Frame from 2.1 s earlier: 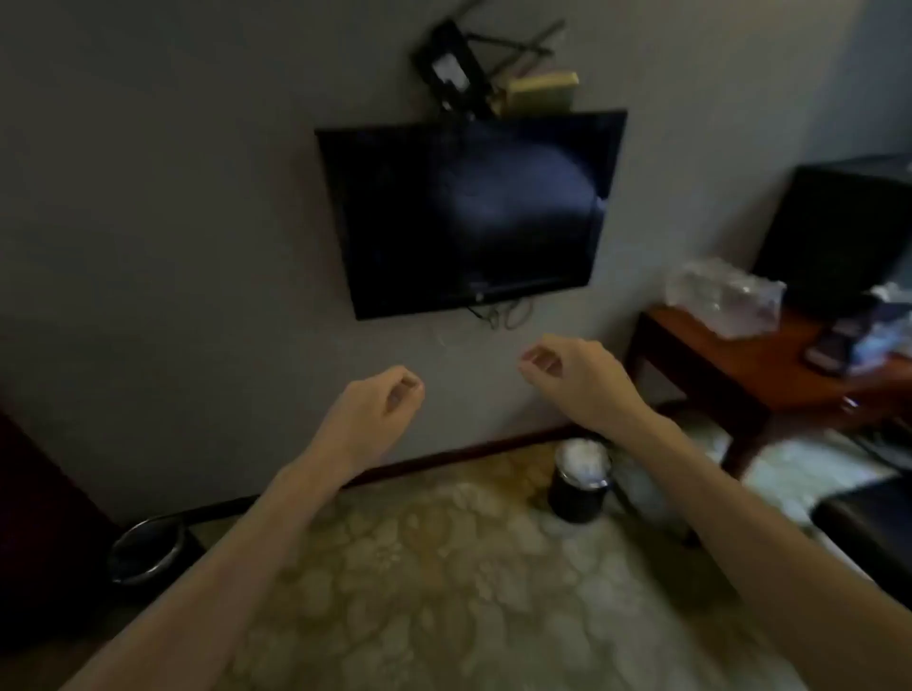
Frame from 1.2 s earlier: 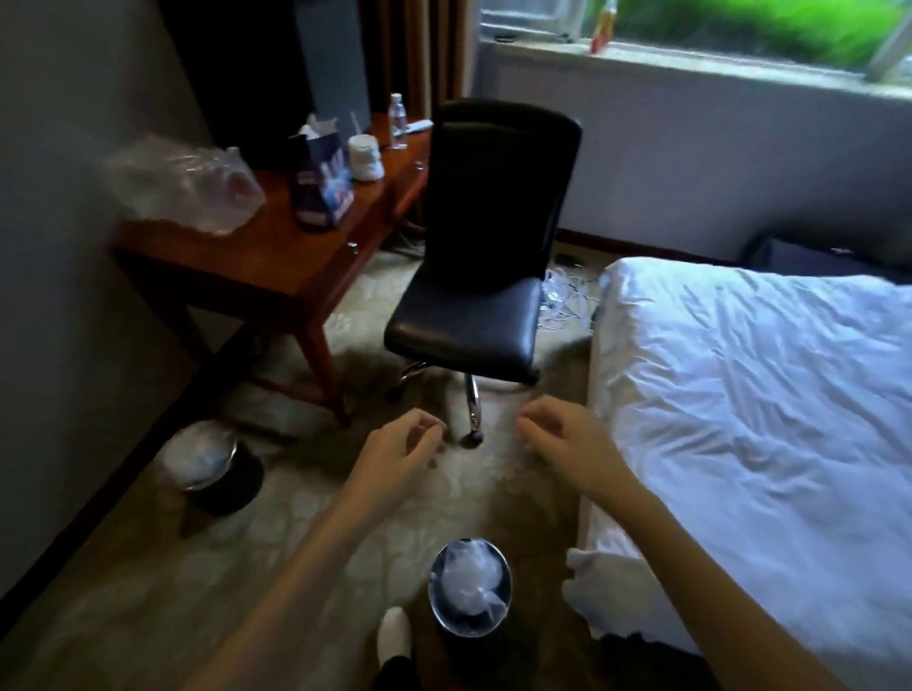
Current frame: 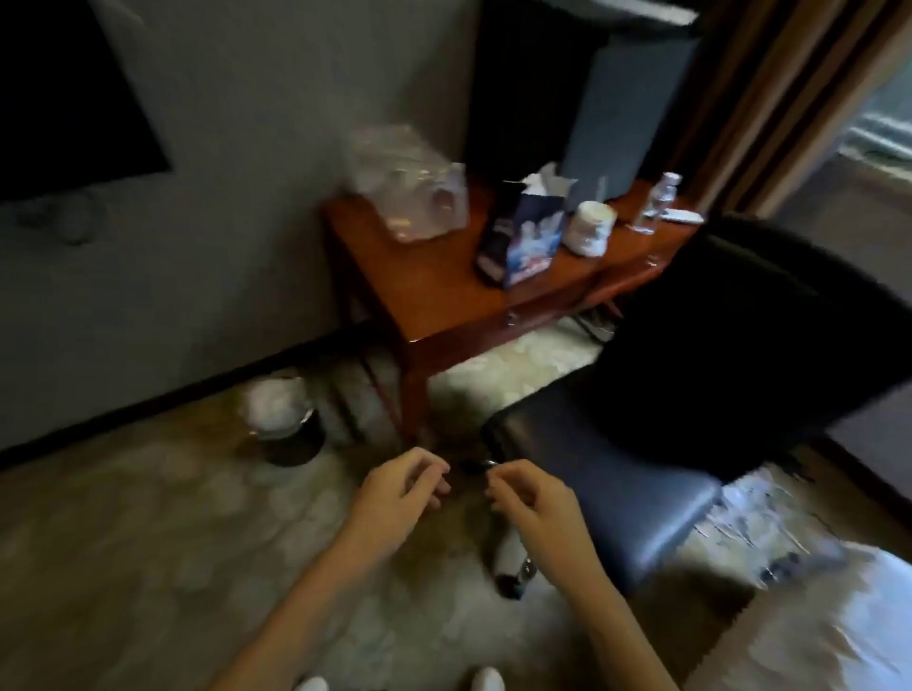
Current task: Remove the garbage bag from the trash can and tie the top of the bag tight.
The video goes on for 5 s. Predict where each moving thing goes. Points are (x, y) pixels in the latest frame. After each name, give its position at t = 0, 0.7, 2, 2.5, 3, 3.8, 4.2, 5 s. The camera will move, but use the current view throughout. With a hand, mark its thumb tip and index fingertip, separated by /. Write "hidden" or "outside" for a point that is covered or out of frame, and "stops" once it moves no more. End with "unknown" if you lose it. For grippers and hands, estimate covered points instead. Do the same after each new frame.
left hand: (436, 466)/(449, 475) outside outside outside outside outside outside outside
right hand: (491, 479)/(483, 476) outside outside outside outside outside outside outside

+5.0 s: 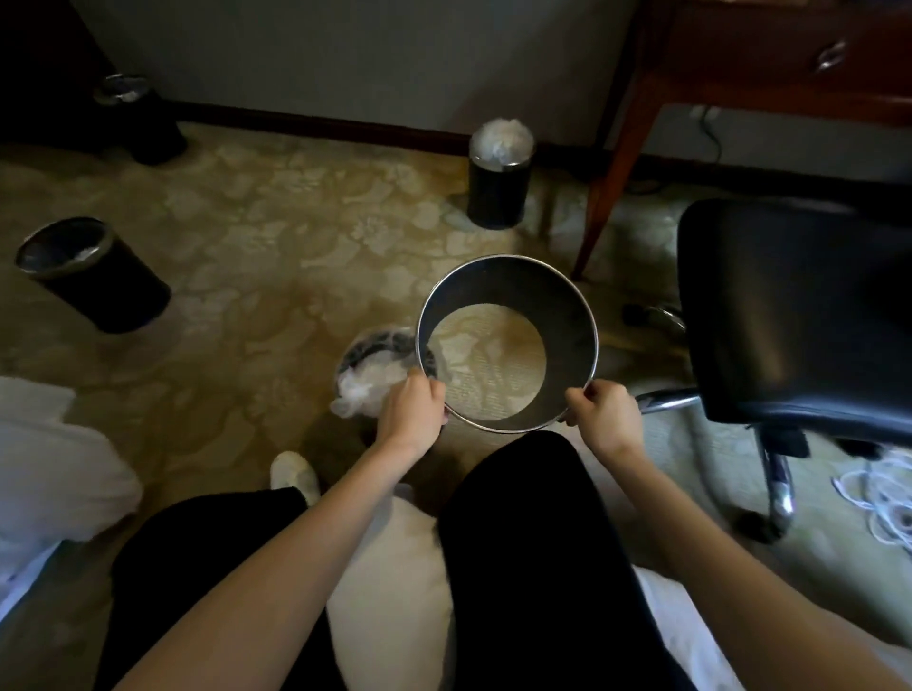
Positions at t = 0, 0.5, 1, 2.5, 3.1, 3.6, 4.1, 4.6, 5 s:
black trash can sleeve with metal rim: (506, 343) (559, 360) (547, 382) stops
translucent plastic garbage bag: (376, 376) (376, 376) (376, 376) (391, 371) (385, 365) (383, 352) (370, 350) (375, 342) (356, 302)
left hand: (434, 378)/(436, 395) (506, 370)/(503, 388) (500, 387)/(498, 400) (339, 392)/(338, 400) (342, 376)/(342, 377) (341, 352)/(338, 349) (283, 362)/(290, 342) (304, 318)/(311, 301) (288, 230)/(294, 206)
right hand: (570, 392)/(565, 411) (604, 394)/(600, 406) (584, 407)/(584, 423) (434, 369)/(452, 375) (424, 356)/(426, 360) (423, 350)/(421, 344) (466, 329)/(437, 319) (472, 337)/(446, 323) (457, 257)/(439, 243)

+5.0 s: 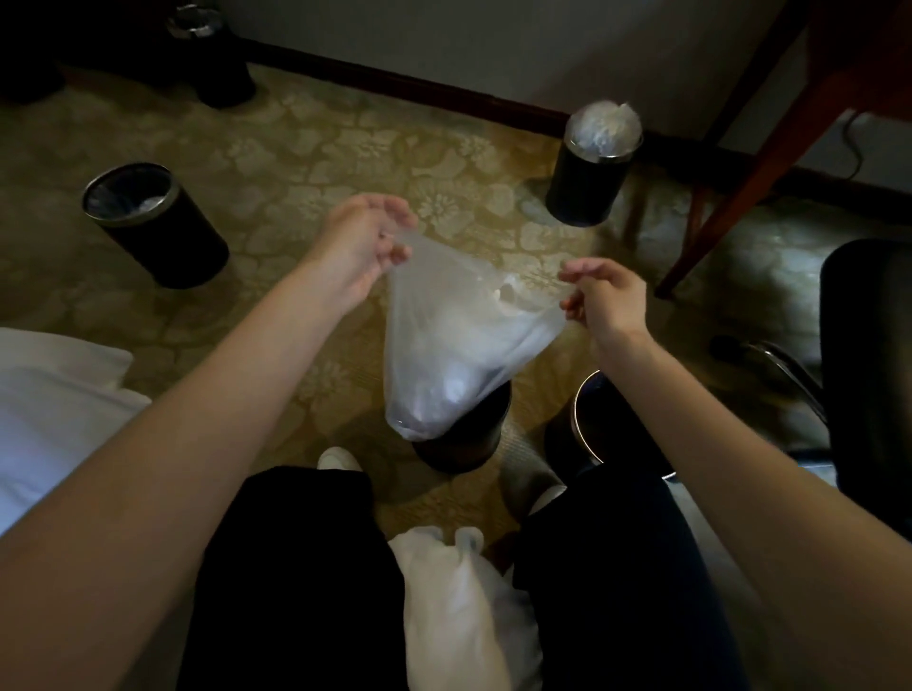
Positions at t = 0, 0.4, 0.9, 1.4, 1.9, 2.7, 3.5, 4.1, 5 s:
translucent plastic garbage bag: (453, 335) (448, 396) (425, 492) (415, 469) (445, 439) (496, 460) (433, 503) (545, 520) (492, 488)
left hand: (389, 242)/(403, 214) (294, 292)/(315, 315) (285, 430)/(280, 446) (223, 351)/(268, 349) (290, 331)/(248, 294) (335, 328)/(319, 311) (428, 112)/(403, 141) (515, 372)/(497, 313) (369, 322)/(400, 343)
right hand: (584, 293)/(566, 274) (612, 282)/(617, 255) (574, 364)/(586, 383) (655, 287)/(627, 293) (612, 269)/(638, 250) (606, 268)/(616, 244) (423, 287)/(426, 296) (522, 223)/(450, 230) (526, 336)/(501, 361)

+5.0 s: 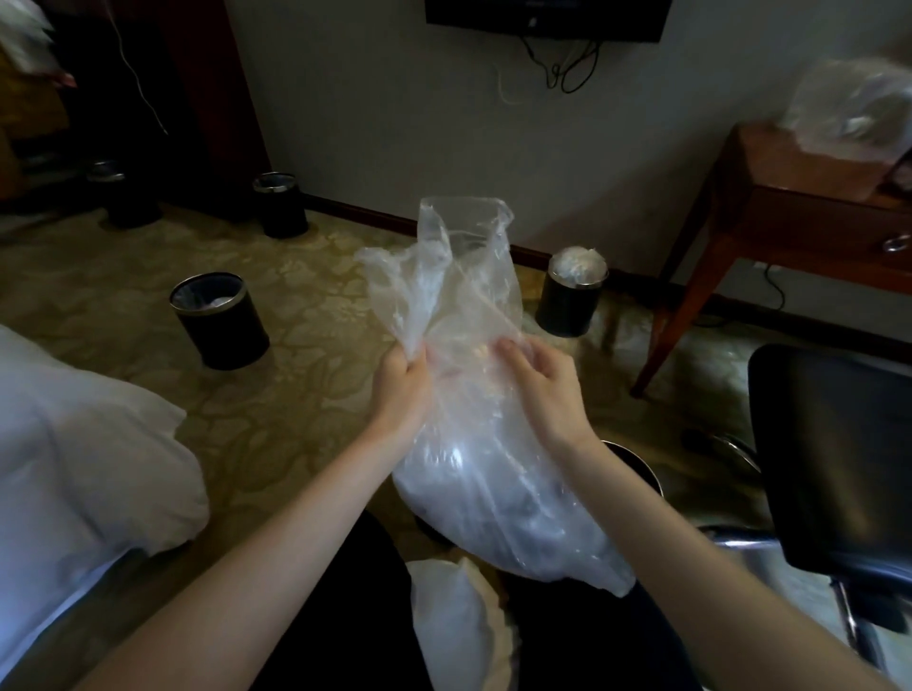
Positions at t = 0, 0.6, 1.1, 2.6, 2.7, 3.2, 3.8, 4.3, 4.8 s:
translucent plastic garbage bag: (484, 435) (478, 412) (444, 486) (488, 477) (484, 474) (468, 457) (426, 490) (487, 493) (501, 507)
left hand: (420, 339)/(437, 350) (430, 309)/(457, 304) (435, 330)/(455, 331) (511, 381)/(517, 387) (488, 360)/(499, 363) (427, 332)/(447, 355) (447, 339)/(464, 329) (484, 325)/(503, 322) (412, 235)/(451, 259)
right hand: (502, 338)/(490, 356) (508, 341)/(490, 354) (470, 419)/(466, 434) (482, 385)/(464, 375) (474, 371)/(447, 367) (478, 392)/(498, 343) (430, 469)/(461, 438) (452, 439)/(467, 426) (475, 439)/(468, 464)

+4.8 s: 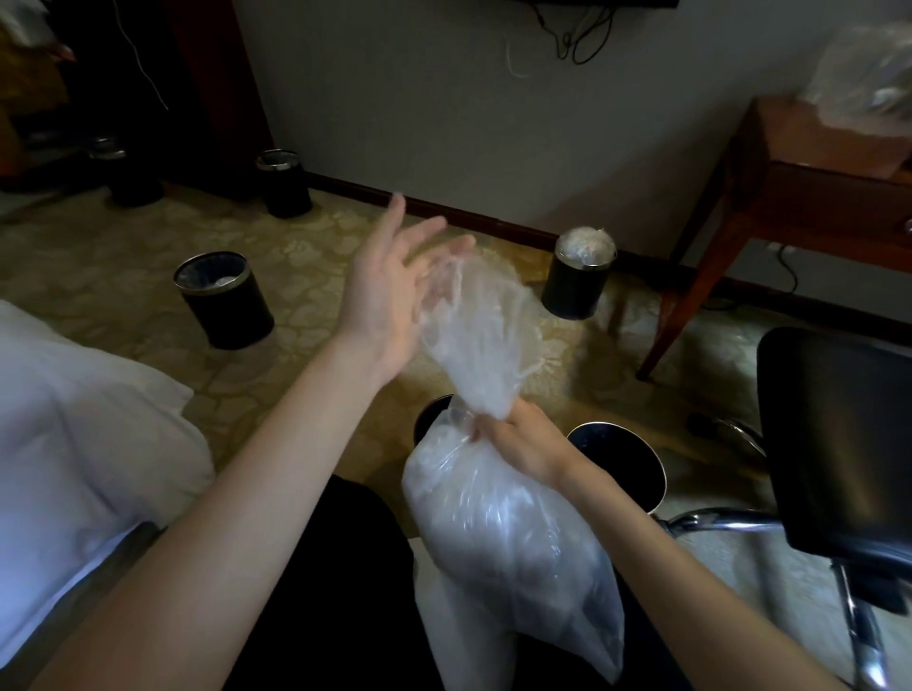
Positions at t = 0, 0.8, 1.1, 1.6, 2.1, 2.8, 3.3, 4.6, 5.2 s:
translucent plastic garbage bag: (500, 484) (507, 473) (499, 472) (521, 488) (508, 457) (459, 427) (467, 436) (446, 460) (430, 470)
left hand: (410, 204)/(452, 232) (522, 439)/(476, 371) (491, 412)/(480, 384) (519, 427)/(498, 405) (530, 440)/(497, 398) (454, 353)/(444, 410) (457, 379)/(453, 430) (450, 401)/(452, 386) (456, 391)/(436, 428)
right hand: (475, 417)/(468, 441) (491, 349)/(471, 349) (505, 338)/(463, 364) (530, 334)/(505, 357) (500, 312)/(457, 319) (484, 395)/(473, 375) (489, 398)/(466, 422) (457, 406)/(458, 437) (432, 441)/(426, 435)

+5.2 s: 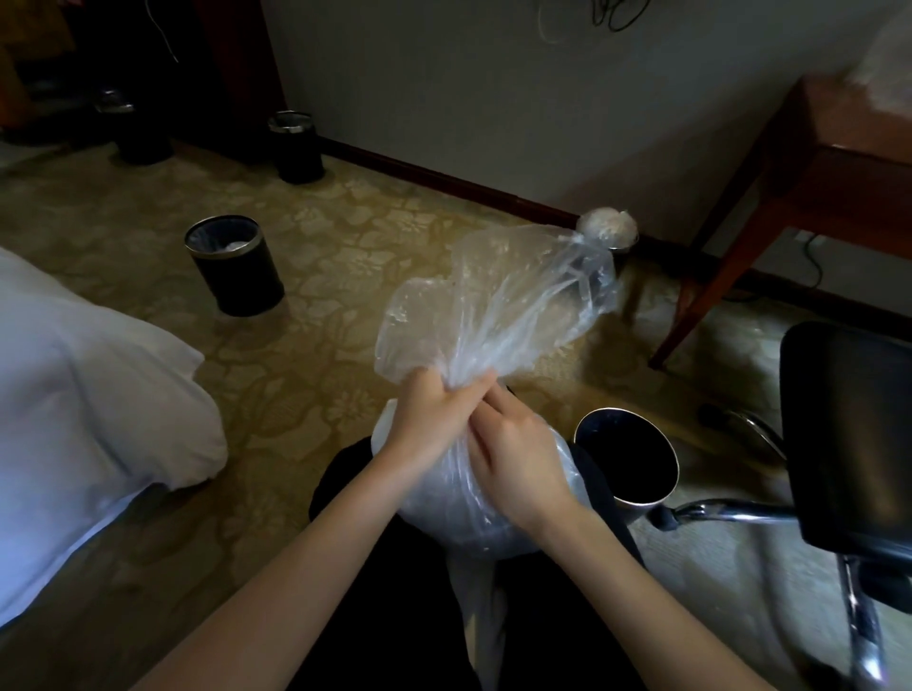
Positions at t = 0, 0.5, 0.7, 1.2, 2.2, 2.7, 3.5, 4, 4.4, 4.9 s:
translucent plastic garbage bag: (463, 449) (475, 444) (481, 459) (512, 395) (424, 381) (521, 362) (459, 363) (503, 400) (506, 393) (489, 407)
left hand: (493, 369)/(472, 406) (462, 313)/(468, 350) (502, 323)/(492, 372) (472, 312)/(482, 327) (481, 283)/(489, 336) (495, 308)/(507, 322) (501, 312)/(521, 341) (496, 277)/(502, 318) (518, 290)/(542, 317) (495, 344)/(513, 353)
right hand: (467, 419)/(459, 412) (489, 421)/(516, 355) (481, 457)/(476, 379) (459, 468)/(491, 434) (465, 454)/(470, 439) (473, 436)/(506, 415) (488, 432)/(511, 431) (519, 399)/(532, 376) (480, 417)/(520, 382) (514, 370)/(499, 372)

